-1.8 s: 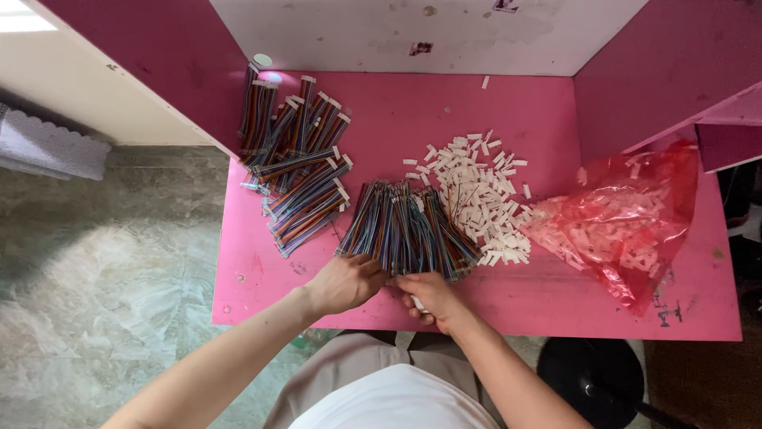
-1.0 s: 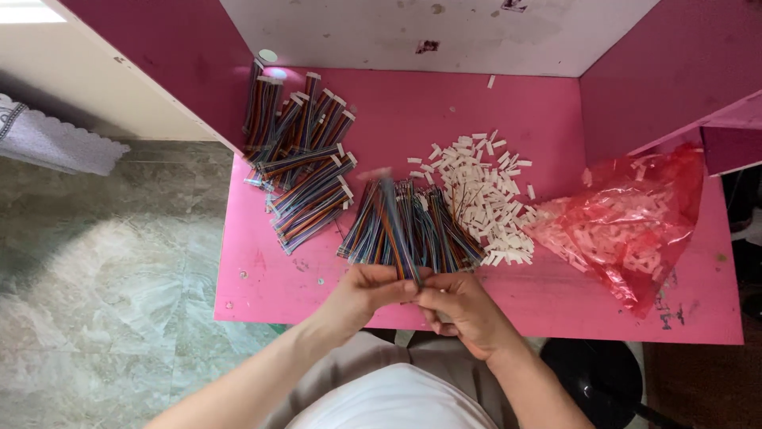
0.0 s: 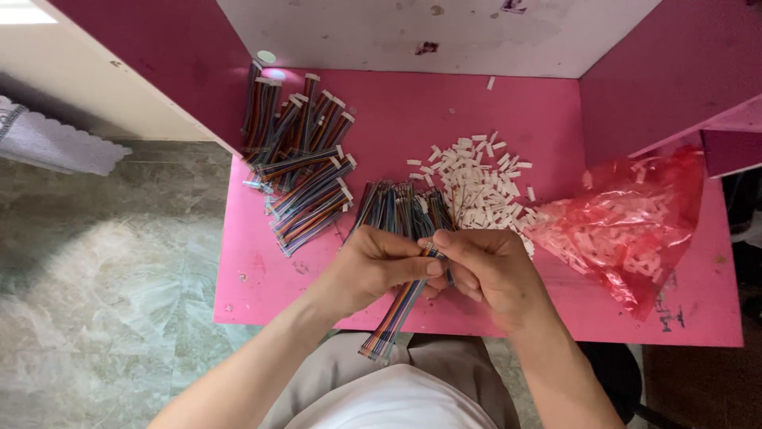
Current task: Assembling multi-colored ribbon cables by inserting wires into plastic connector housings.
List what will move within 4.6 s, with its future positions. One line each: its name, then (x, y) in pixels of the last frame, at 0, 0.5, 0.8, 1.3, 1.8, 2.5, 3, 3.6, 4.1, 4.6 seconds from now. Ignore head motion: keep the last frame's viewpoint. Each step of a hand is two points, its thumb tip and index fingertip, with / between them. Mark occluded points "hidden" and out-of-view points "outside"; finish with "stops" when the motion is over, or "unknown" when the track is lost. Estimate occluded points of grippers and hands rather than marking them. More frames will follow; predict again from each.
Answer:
multi-colored ribbon cable: (401, 303) (393, 307) (388, 301) (375, 306) (370, 297) (359, 295) (358, 292) (358, 297) (361, 282) (322, 204)
white plastic connector housing: hidden hidden hidden (429, 268) (432, 277) (434, 281) (432, 279) (423, 287) (424, 277) (367, 197)
handful of white connector housings: hidden hidden hidden (454, 285) (462, 300) (470, 300) (472, 300) (463, 289) stops
left hand: (436, 269)/(436, 274) (434, 270)/(431, 274) (432, 261)/(433, 270) (420, 288)/(419, 290) (420, 291)/(423, 289) (415, 297)/(415, 302) (415, 294)/(415, 296) (415, 302)/(412, 305) (411, 279)/(407, 299) (353, 206)/(354, 204)
right hand: (443, 236)/(438, 257) (438, 244)/(422, 243) (438, 238)/(429, 239) (439, 264)/(425, 246) (439, 286)/(428, 271) (450, 286)/(435, 268) (444, 285)/(433, 267) (421, 295)/(420, 288) (425, 284)/(422, 274) (450, 250)/(443, 257)

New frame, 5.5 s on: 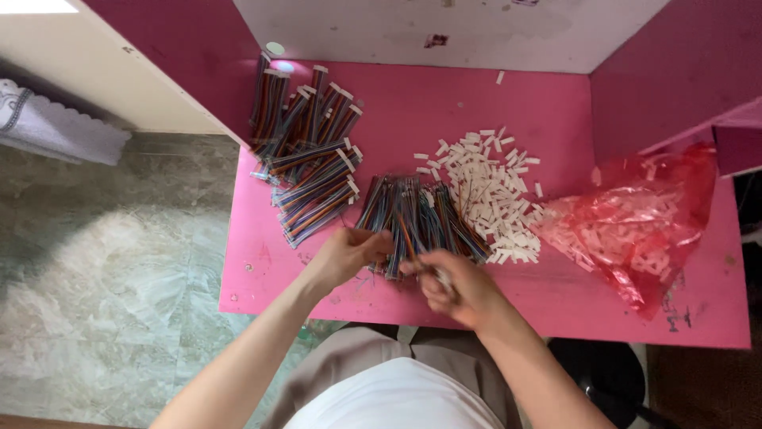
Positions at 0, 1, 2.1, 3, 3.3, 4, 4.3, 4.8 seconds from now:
multi-colored ribbon cable: (407, 236) (413, 271) (406, 297) (392, 310) (391, 306) (384, 297) (381, 294) (378, 294)
white plastic connector housing: hidden hidden hidden (451, 260) (442, 274) (452, 285) stops
handful of white connector housings: (444, 280) hidden hidden (466, 285) (469, 291) (475, 304) (479, 303) (485, 289)
left hand: (392, 234)/(390, 250) (431, 226)/(443, 220) (446, 261)/(449, 269) (432, 294)/(435, 298) (434, 291)/(436, 295) (435, 296)/(433, 301) (433, 296)/(431, 299) (430, 297)/(428, 297)
right hand: (423, 257)/(417, 272) (453, 303)/(433, 293) (456, 231)/(460, 283) (451, 264)/(444, 248) (451, 274)/(434, 257) (464, 285)/(449, 273) (464, 286)/(450, 273) (450, 288)/(444, 277)

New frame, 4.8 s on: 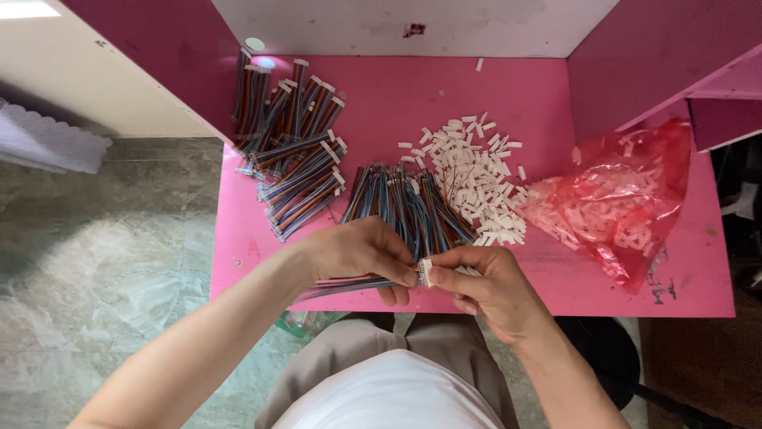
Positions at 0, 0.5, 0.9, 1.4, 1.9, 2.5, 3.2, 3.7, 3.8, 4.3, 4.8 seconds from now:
multi-colored ribbon cable: (360, 284) (365, 276) (365, 263) (370, 256) (355, 259) (287, 184) stops
white plastic connector housing: (426, 271) (431, 256) (427, 255) (429, 248) (410, 253) (290, 143) stops
handful of white connector housings: (468, 273) (464, 266) (461, 261) hidden hidden (427, 285) (404, 280) (403, 277) (406, 278) (427, 298) hidden
left hand: (413, 284)/(411, 284) (420, 272)/(423, 277) (409, 260)/(413, 272) (413, 261)/(398, 277) (396, 254)/(398, 269) (361, 251)/(341, 255) (378, 256)/(356, 266) (365, 261)/(356, 268) (356, 253)/(355, 266) (388, 270)/(384, 267) (411, 229)/(411, 244)
right hand: (433, 275)/(427, 265) (433, 268)/(431, 258) (430, 263)/(426, 252) (430, 256)/(428, 247) (411, 262)/(410, 250) (401, 259)/(396, 258) (389, 249)/(385, 264) (388, 256)/(385, 261) (387, 251)/(383, 261) (398, 282)/(413, 310) (404, 268)/(429, 305)

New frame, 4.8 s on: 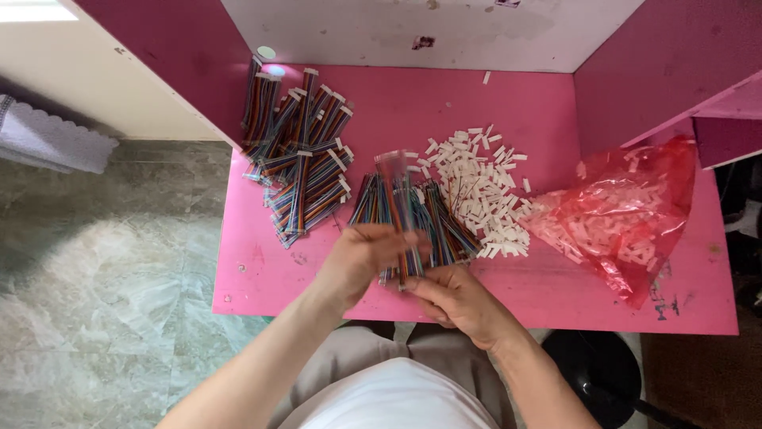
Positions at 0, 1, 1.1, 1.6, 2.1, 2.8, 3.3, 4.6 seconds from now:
multi-colored ribbon cable: (401, 220) (403, 287) (402, 285) (401, 289) (397, 288) (382, 300) (378, 297) (367, 288)
handful of white connector housings: hidden hidden hidden hidden hidden (457, 286) (465, 299) (475, 301)
left hand: (417, 238)/(417, 253) (433, 261)/(433, 266) (432, 261)/(432, 266) (429, 267)/(428, 271) (435, 255)/(438, 260) (420, 286)/(425, 282) (423, 284)/(431, 280) (418, 292)/(421, 289)
right hand: (409, 276)/(433, 313) (461, 219)/(473, 282) (462, 225)/(464, 281) (450, 231)/(471, 285) (449, 224)/(438, 259) (442, 261)/(430, 247) (441, 277)/(424, 257) (452, 280)/(433, 259)

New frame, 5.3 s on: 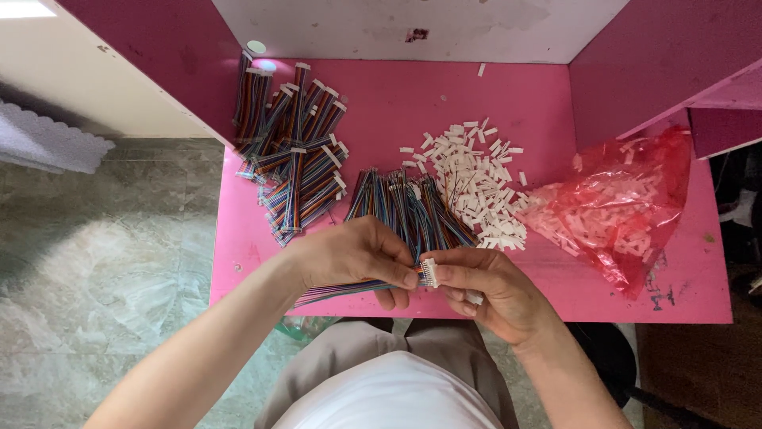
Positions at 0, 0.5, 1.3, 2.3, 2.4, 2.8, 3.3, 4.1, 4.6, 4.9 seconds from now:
multi-colored ribbon cable: (360, 286) (358, 287) (363, 287) (352, 271) (353, 273) (349, 275) (279, 176) stops
multi-colored ribbon cable: hidden hidden hidden hidden hidden hidden hidden (401, 242) (383, 216) (380, 228)
white plastic connector housing: (430, 272) (430, 273) (422, 273) (418, 263) (418, 263) (414, 269) (319, 164) stops
handful of white connector housings: (474, 297) hidden hidden hidden hidden hidden hidden (425, 303) hidden hidden
left hand: (413, 286)/(415, 283) (414, 286)/(412, 286) (407, 282)/(409, 296) (405, 269)/(396, 280) (407, 273)/(400, 281) (398, 269)/(401, 285) (355, 244)/(340, 253) (376, 264)/(368, 273) (398, 252)/(406, 260) (389, 242)/(400, 246)
right hand: (446, 275)/(432, 258) (437, 281)/(430, 264) (423, 281)/(417, 277) (420, 269)/(416, 259) (418, 268)/(416, 260) (413, 275)/(412, 265) (459, 246)/(453, 253) (396, 272)/(392, 284) (403, 285)/(393, 286) (405, 292)/(410, 304)

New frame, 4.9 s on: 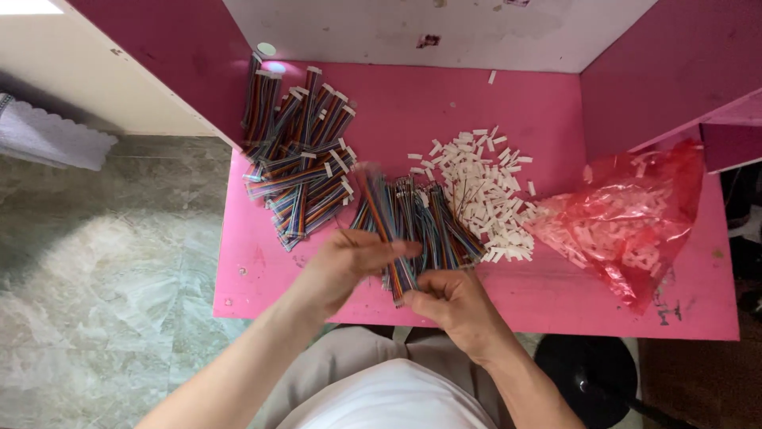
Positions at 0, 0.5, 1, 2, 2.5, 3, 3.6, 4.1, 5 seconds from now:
multi-colored ribbon cable: (388, 236) (407, 292) (397, 304) (391, 310) (378, 290) (382, 307) (368, 300) (365, 300) (362, 305)
white plastic connector housing: hidden hidden hidden hidden hidden (432, 274) (440, 291) (441, 290) (433, 293)
handful of white connector housings: hidden hidden hidden hidden (453, 289) (454, 304) (469, 312) (469, 310) hidden
left hand: (397, 251)/(408, 255) (432, 272)/(433, 278) (427, 279)/(425, 283) (437, 279)/(422, 304) (402, 261)/(407, 259) (425, 293)/(437, 294) (421, 305)/(423, 305) stops
right hand: (411, 301)/(415, 314) (441, 220)/(438, 276) (432, 229)/(448, 287) (438, 247)/(420, 249) (448, 271)/(433, 246) (446, 284)/(433, 255) (454, 300)/(441, 283) (457, 296)/(442, 277) (437, 298)/(429, 284)

